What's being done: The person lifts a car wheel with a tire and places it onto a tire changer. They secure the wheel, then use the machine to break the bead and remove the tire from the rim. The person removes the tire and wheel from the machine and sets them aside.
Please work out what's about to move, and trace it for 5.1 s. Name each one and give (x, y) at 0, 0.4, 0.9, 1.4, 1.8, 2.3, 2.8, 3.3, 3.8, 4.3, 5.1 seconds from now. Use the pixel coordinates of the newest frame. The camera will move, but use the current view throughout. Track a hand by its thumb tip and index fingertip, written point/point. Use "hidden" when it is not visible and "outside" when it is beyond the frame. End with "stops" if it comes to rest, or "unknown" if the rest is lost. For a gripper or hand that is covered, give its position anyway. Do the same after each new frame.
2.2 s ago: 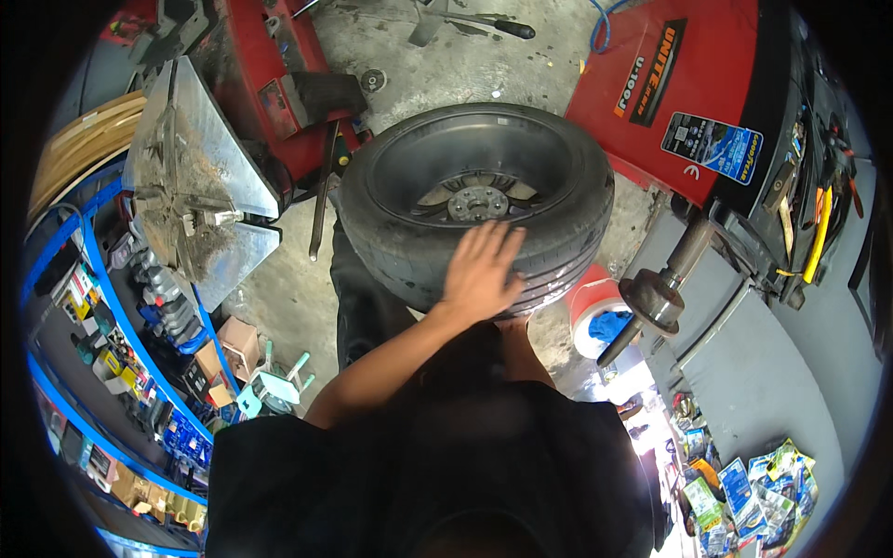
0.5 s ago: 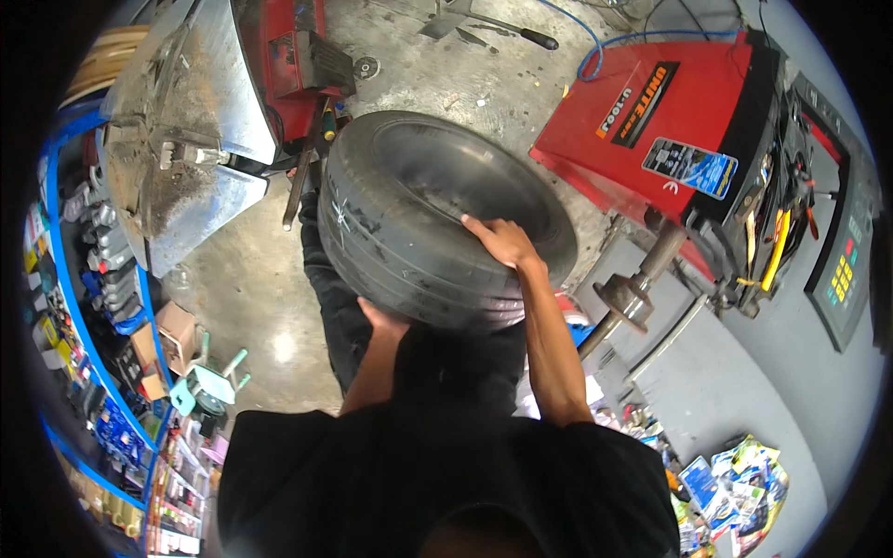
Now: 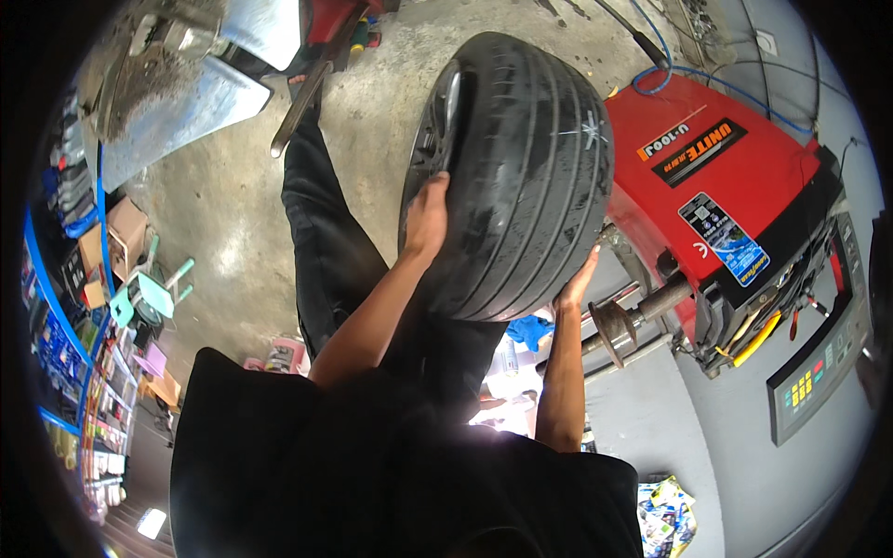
car wheel with black tire: (508, 179) (481, 173) (476, 176) (440, 141) (454, 107) (487, 65) (491, 56) (490, 53) (482, 50) stops
left hand: (436, 171)/(437, 180) (466, 179)/(438, 173) (391, 124)/(409, 141) (338, 167)/(362, 168) (399, 96)/(357, 56) (459, 100)/(475, 49) outside outside outside outside outside
right hand: (596, 247)/(577, 235) (603, 245)/(577, 228) (569, 191)/(531, 180) (533, 197)/(503, 190) (568, 124)/(532, 131) (659, 22)/(649, 17) outside outside outside outside (511, 46)/(531, 54)

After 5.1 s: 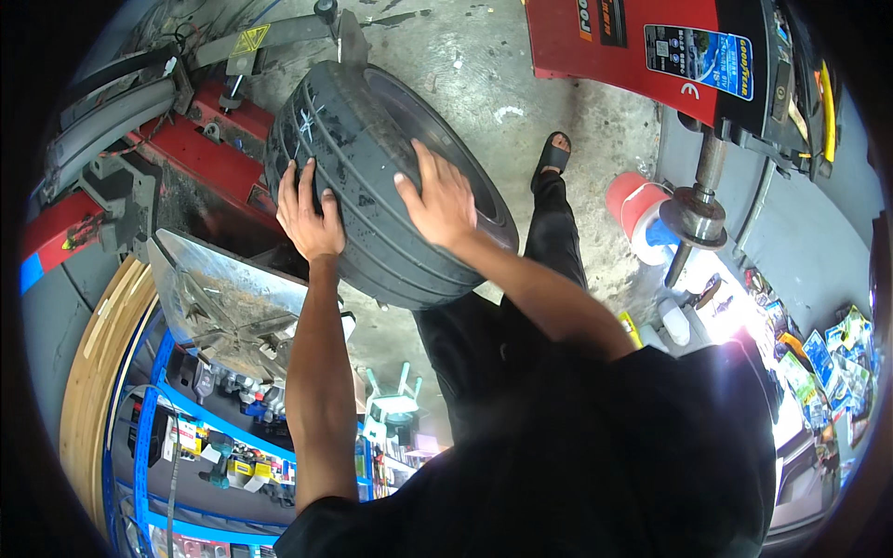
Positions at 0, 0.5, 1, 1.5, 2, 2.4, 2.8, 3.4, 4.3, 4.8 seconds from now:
car wheel with black tire: (391, 184) (390, 188) (387, 190) (386, 191) (381, 192) (382, 193) (386, 194) (398, 193) (386, 198) (408, 167)
left hand: (328, 191)/(310, 160) (329, 191)/(312, 161) (329, 192)/(311, 163) (329, 191)/(312, 162) (320, 195)/(302, 167) (323, 194)/(306, 167) (330, 190)/(313, 163) (408, 313)/(414, 301) (404, 285)/(416, 270) (421, 241)/(433, 221)
right hand: (396, 171)/(415, 139) (400, 180)/(417, 145) (402, 179)/(416, 143) (402, 177)/(417, 137) (398, 179)/(415, 138) (402, 178)/(414, 142) (408, 174)/(422, 142) (494, 214)/(484, 204) (517, 211)/(496, 226) (502, 141)/(499, 161)

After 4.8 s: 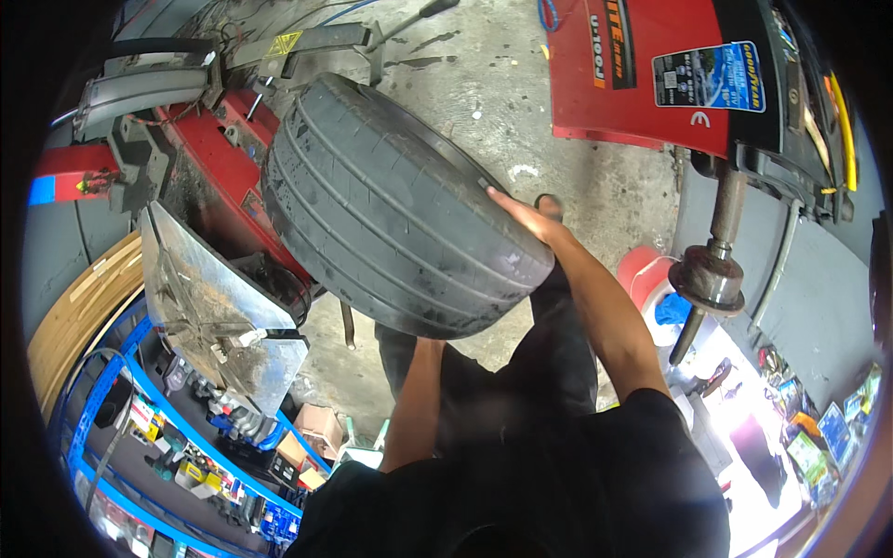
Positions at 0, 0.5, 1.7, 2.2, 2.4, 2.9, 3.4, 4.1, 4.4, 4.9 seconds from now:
car wheel with black tire: (405, 206) (422, 251) (402, 231) (406, 233) (412, 235) (397, 226) (375, 203) (377, 200) (373, 199) (368, 204)
metal bead breaker arm with blade and handle: (371, 42) (371, 42) (371, 42) (371, 42) (371, 42) (359, 42) (349, 33) (349, 28) (337, 33) (319, 27)
left hand: (408, 288)/(426, 270) (335, 326)/(360, 302) (371, 320)/(389, 304) (355, 321)/(378, 295) (346, 315)/(364, 295) (383, 192)/(354, 161) (335, 125)/(317, 109) (325, 117)/(311, 101) (327, 122)/(312, 104) (328, 135)/(313, 114)
right hand: (501, 187)/(500, 213) (450, 178)/(461, 205) (495, 254)/(478, 257) (492, 227)/(487, 241) (485, 118)/(498, 116) outside outside outside outside (328, 3)/(318, 15)

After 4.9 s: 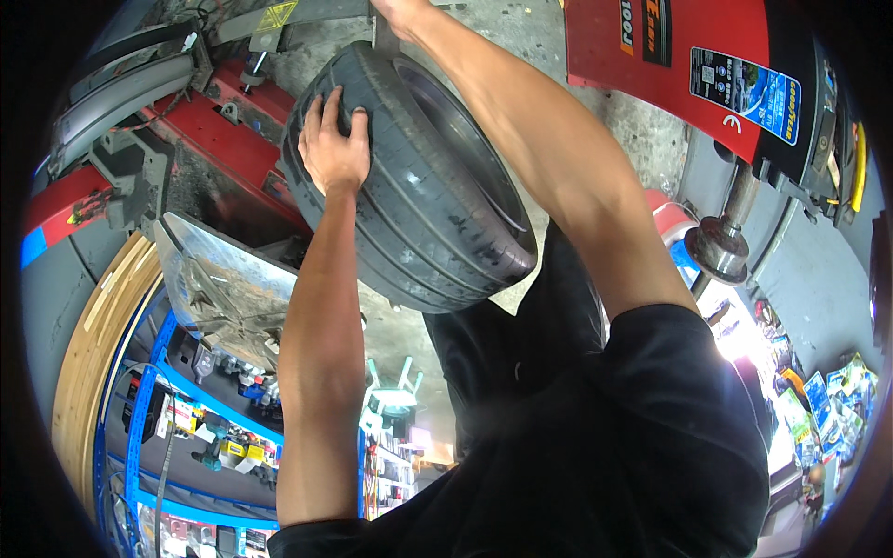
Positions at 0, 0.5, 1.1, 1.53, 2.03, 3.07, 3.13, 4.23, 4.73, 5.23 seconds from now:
car wheel with black tire: (409, 177) (409, 186) (412, 186) (411, 187) (411, 190) (406, 193) (406, 194) (403, 199) (410, 206) (401, 203)
metal bead breaker arm with blade and handle: (377, 17) (379, 32) (379, 32) (379, 32) (379, 32) (379, 32) (379, 32) (379, 32) (379, 32) (297, 77)
left hand: (358, 110)/(336, 88) (357, 117)/(333, 94) (352, 116)/(330, 94) (349, 118)/(326, 97) (347, 116)/(324, 97) (340, 123)/(317, 107) (340, 123)/(317, 108) (329, 129)/(308, 115) (344, 124)/(323, 104) (370, 121)/(340, 102)
right hand: outside (359, 36)/(375, 15) (427, 233)/(449, 178) (425, 233)/(446, 181) (426, 232)/(444, 181) (420, 236)/(437, 186) (420, 237)/(436, 186) (414, 242)/(425, 197) (415, 233)/(428, 186) (311, 81)/(309, 74)

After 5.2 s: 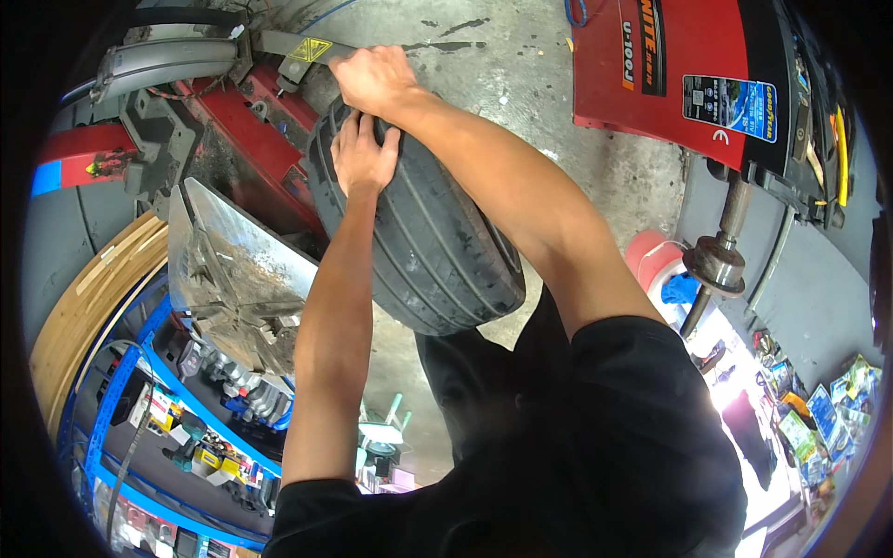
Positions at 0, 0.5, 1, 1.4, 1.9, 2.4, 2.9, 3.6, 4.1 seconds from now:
car wheel with black tire: (414, 212) (415, 211) (417, 211) (413, 201) (425, 194) (433, 188) (440, 179) (437, 175) (448, 160)
metal bead breaker arm with blade and handle: (349, 61) (348, 60) (356, 68) (360, 64) (372, 71) (366, 71) (380, 62) (384, 59) (399, 40)
left hand: (395, 130)/(368, 110) (402, 135)/(376, 111) (412, 128)/(382, 106) (423, 124)/(391, 101) (439, 113)/(404, 95) (447, 107)/(411, 88) (460, 101)/(424, 81) (468, 110)/(431, 84) (485, 95)/(445, 68)
right hand: (350, 80)/(348, 75) (359, 81)/(358, 75) (360, 67)/(364, 64) (358, 47)/(376, 54) (382, 33)/(401, 38) (386, 31)/(406, 34) (408, 15)/(429, 19) (424, 7)/(439, 15) outside

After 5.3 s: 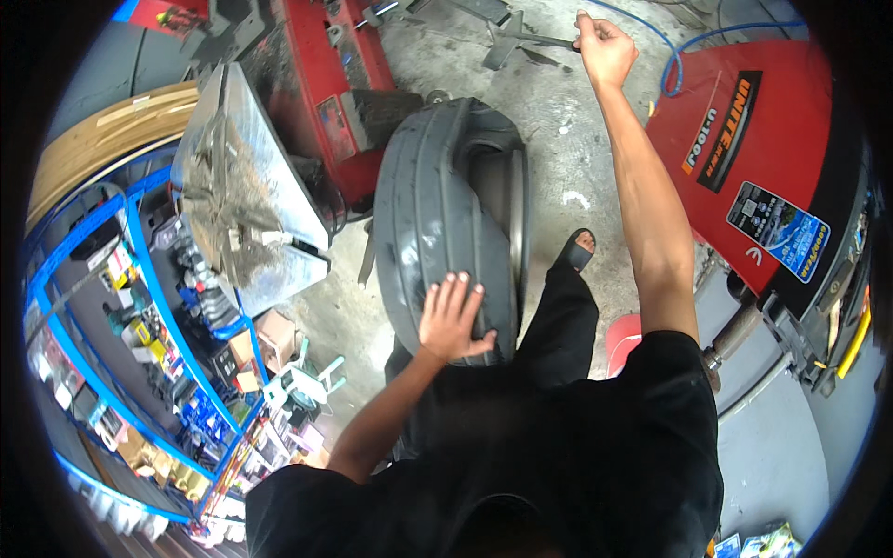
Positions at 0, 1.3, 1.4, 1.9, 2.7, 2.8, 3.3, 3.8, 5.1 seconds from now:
car wheel with black tire: (451, 230) (467, 273) (459, 276) (473, 325) (491, 309) (493, 313) (481, 333) (486, 335) (515, 327)
metal bead breaker arm with blade and handle: (505, 36) (440, 81) (433, 86) (433, 86) (433, 86) (433, 86) (433, 86) (433, 86) hidden
left hand: (492, 330)/(477, 286) (413, 332)/(429, 322) (401, 333)/(419, 326) (391, 312)/(416, 309) (445, 355)/(455, 348) (442, 354)/(454, 348) (415, 325)/(436, 321) (428, 381)/(446, 370) (462, 327)/(478, 323)
right hand: (578, 18)/(577, 28) (531, 345)/(515, 332) (527, 346)/(513, 342) (535, 318)/(521, 309) (538, 393)/(538, 361) (538, 388)/(539, 358) (505, 338)/(530, 315) (499, 410)/(531, 375) (565, 351)/(591, 345)

